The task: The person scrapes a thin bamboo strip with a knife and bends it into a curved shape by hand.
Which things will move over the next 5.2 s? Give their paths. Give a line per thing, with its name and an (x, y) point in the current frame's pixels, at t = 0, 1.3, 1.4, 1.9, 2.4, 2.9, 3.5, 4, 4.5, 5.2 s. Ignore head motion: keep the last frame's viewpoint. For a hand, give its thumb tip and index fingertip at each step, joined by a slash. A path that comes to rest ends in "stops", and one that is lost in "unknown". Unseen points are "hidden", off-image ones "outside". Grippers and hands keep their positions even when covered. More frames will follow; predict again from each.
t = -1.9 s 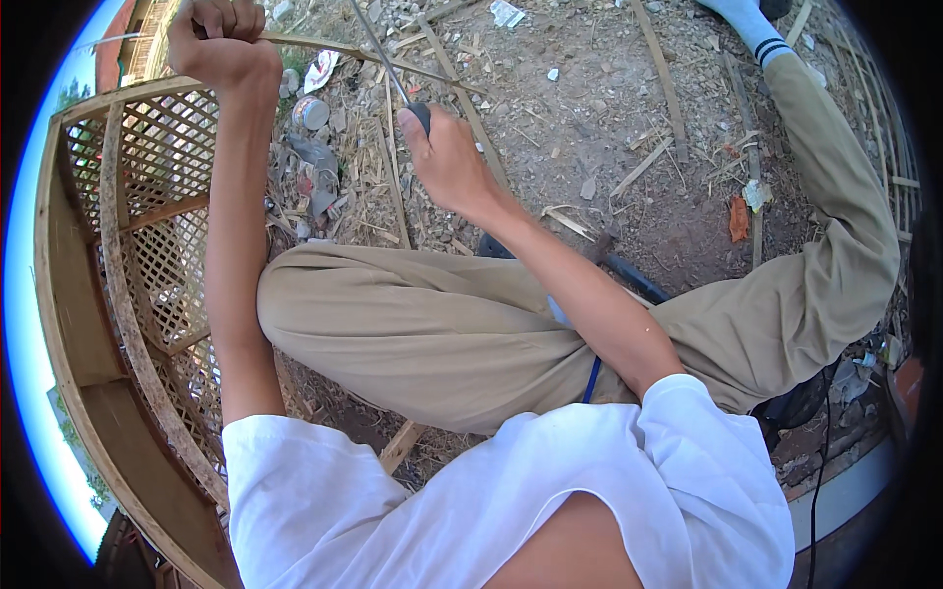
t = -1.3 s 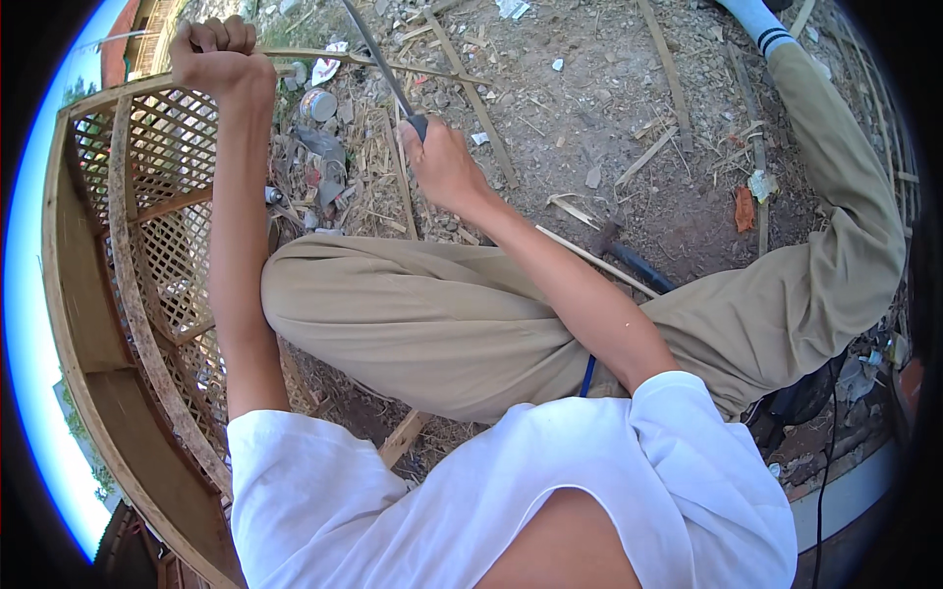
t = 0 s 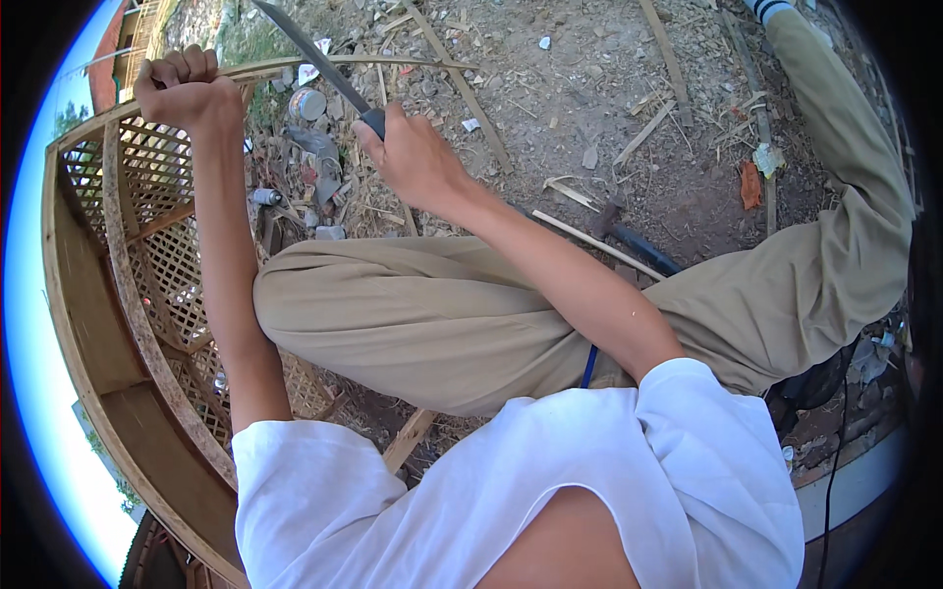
long knife with dark handle: (337, 80) (430, 47) (417, 46) (442, 53) outside outside outside (612, 13) (648, 22) (552, 62)
thin bamboo strip: (306, 59) (293, 66) (291, 62) (316, 47) (291, 39) outside outside outside (395, 14) (401, 26)
left hand: (153, 64)/(167, 89) (146, 72)/(159, 98) (148, 66)/(160, 92) (155, 54)/(169, 83) (100, 41)/(132, 65) outside (557, 107)/(618, 37) outside/(364, 21) outside outside
right hand: (374, 130)/(404, 136) (437, 81)/(451, 91) (428, 83)/(444, 90) (443, 95)/(458, 109) (463, 42)/(485, 18) (475, 42)/(492, 46) outside (579, 9)/(574, 3) (622, 44)/(636, 53) (568, 83)/(580, 124)

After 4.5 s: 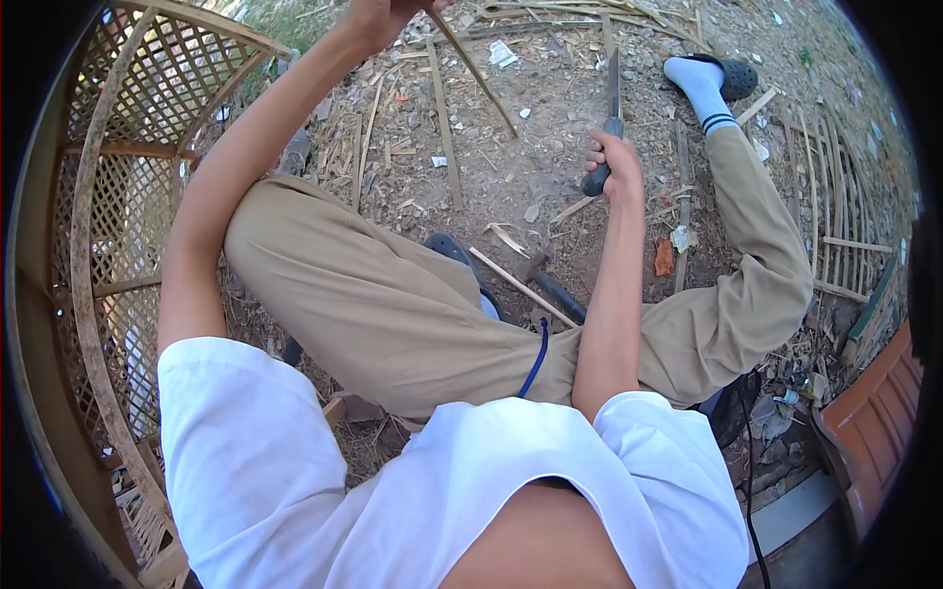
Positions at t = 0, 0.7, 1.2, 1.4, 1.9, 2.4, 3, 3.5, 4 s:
long knife with dark handle: (613, 115) (529, 126) (509, 136) (501, 155) (495, 144) (481, 143) (524, 153) (512, 150) (492, 123)
thin bamboo strip: (454, 41) (451, 52) (439, 39) (424, 40) (385, 54) (370, 60) (387, 49) (380, 30) (375, 27)
left hand: outside outside outside outside outside outside/(269, 9) outside/(277, 4) outside outside
right hand: (586, 127)/(595, 136) (536, 145)/(534, 180) (515, 172)/(514, 197) (503, 184)/(505, 206) (501, 187)/(502, 206) (492, 186)/(498, 205) (519, 185)/(520, 208) (506, 182)/(509, 202) (492, 152)/(492, 174)

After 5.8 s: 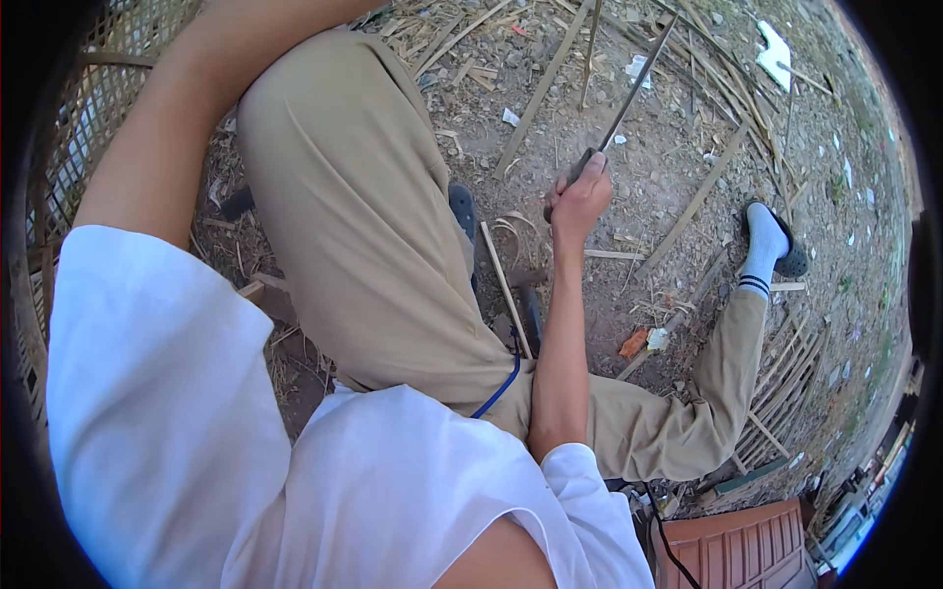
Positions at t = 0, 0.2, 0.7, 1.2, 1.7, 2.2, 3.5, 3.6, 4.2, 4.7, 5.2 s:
long knife with dark handle: (611, 133) (571, 157) (572, 152) (583, 151) (608, 128) (569, 147) (570, 154) (570, 153) (588, 159) (570, 166) (582, 172)
thin bamboo strip: (594, 29) (609, 34) (604, 43) (599, 44) (597, 52) (595, 59) (581, 64) (580, 64) (556, 4) (581, 60) (556, 30)
right hand: (594, 159)/(569, 180) (564, 168)/(547, 193) (561, 171)/(544, 198) (582, 169)/(558, 191) (593, 149)/(570, 167) (558, 168)/(544, 192) (558, 177)/(548, 205) (563, 172)/(552, 197) (598, 176)/(571, 197) (563, 183)/(558, 202) (590, 186)/(562, 208)

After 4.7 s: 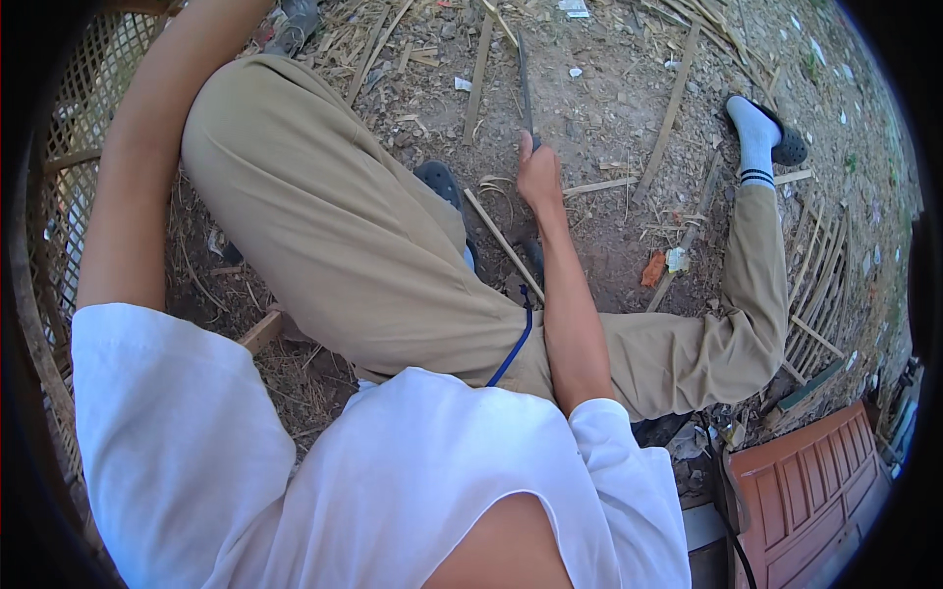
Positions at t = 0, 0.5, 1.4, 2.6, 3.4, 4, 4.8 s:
long knife with dark handle: (528, 115) (541, 116) (547, 105) (507, 58) (494, 56) (530, 112) (586, 104)
thin bamboo strip: (494, 12) outside outside outside outside outside outside
right hand: (525, 132)/(529, 153) (553, 127)/(534, 157) (541, 128)/(548, 138) (506, 114)/(524, 121) (496, 117)/(510, 133) (522, 140)/(532, 157) (568, 139)/(576, 150)

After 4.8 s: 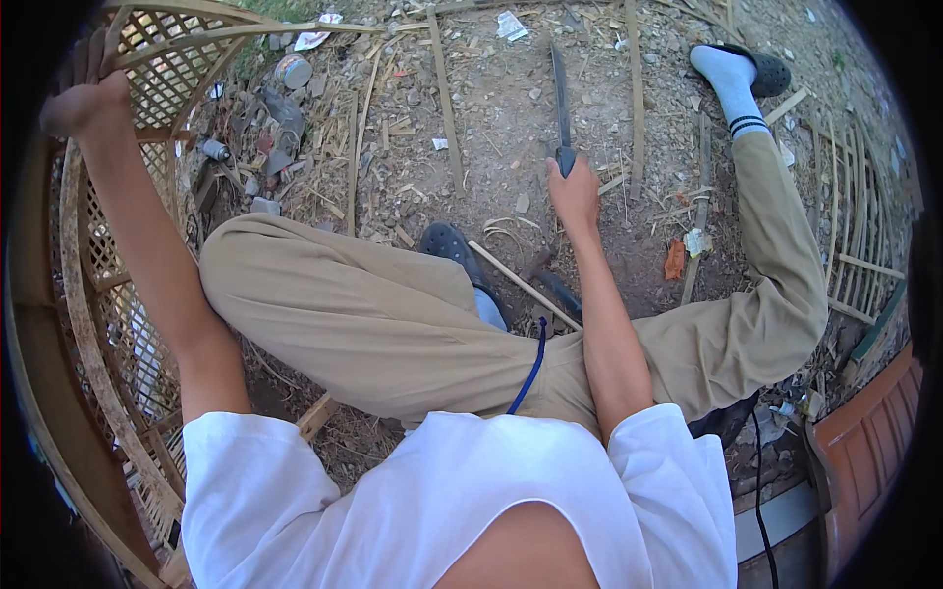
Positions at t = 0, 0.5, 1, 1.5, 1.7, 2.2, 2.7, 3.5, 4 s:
long knife with dark handle: (563, 121) (358, 210) hidden hidden hidden hidden hidden hidden hidden
thin bamboo strip: (228, 32) (233, 31) (242, 27) (335, 14) (353, 32) (429, 82) (417, 75) (405, 107) (412, 117)
right hand: (557, 161)/(569, 168) (400, 232)/(404, 217) (371, 253)/(370, 245) (525, 124)/(527, 114) (607, 137)/(615, 112) (597, 166)/(598, 156) (604, 147)/(602, 143) (576, 162)/(584, 163) (543, 215)/(545, 204)

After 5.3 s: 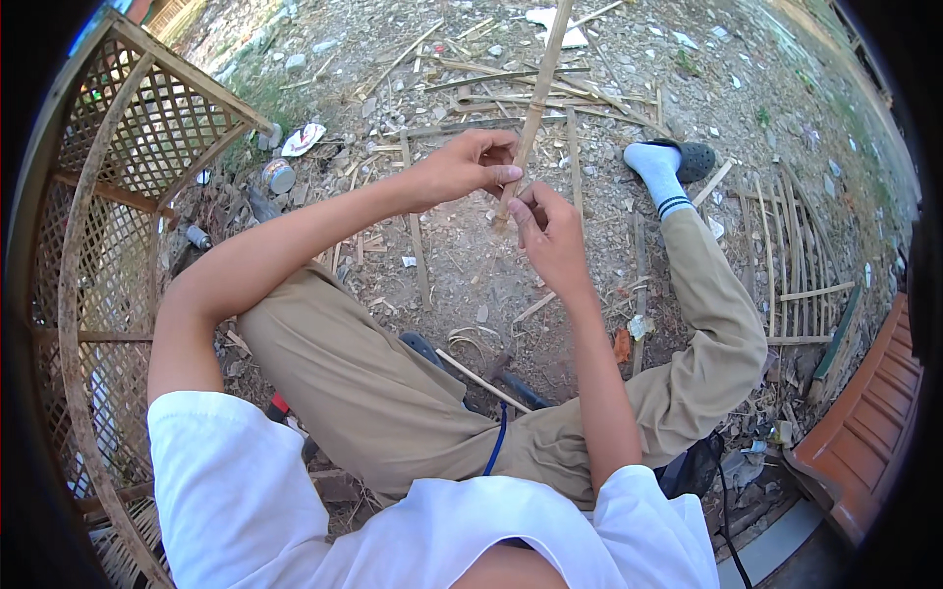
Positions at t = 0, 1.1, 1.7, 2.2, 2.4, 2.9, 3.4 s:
thin bamboo strip: (541, 91) (528, 64) (577, 104) (572, 118) (563, 132) (565, 155) (573, 176)
left hand: (523, 174)/(528, 166) (482, 169)/(478, 170) (504, 202)/(508, 199) (513, 187)/(510, 205) (513, 180)/(509, 198) (514, 178)/(499, 202) (509, 190)/(483, 214)
right hand: (512, 206)/(523, 213) (545, 191)/(553, 190) (525, 169)/(521, 187) (522, 169)/(514, 190) (519, 171)/(510, 192) (529, 184)/(526, 204) (526, 207)/(538, 232)

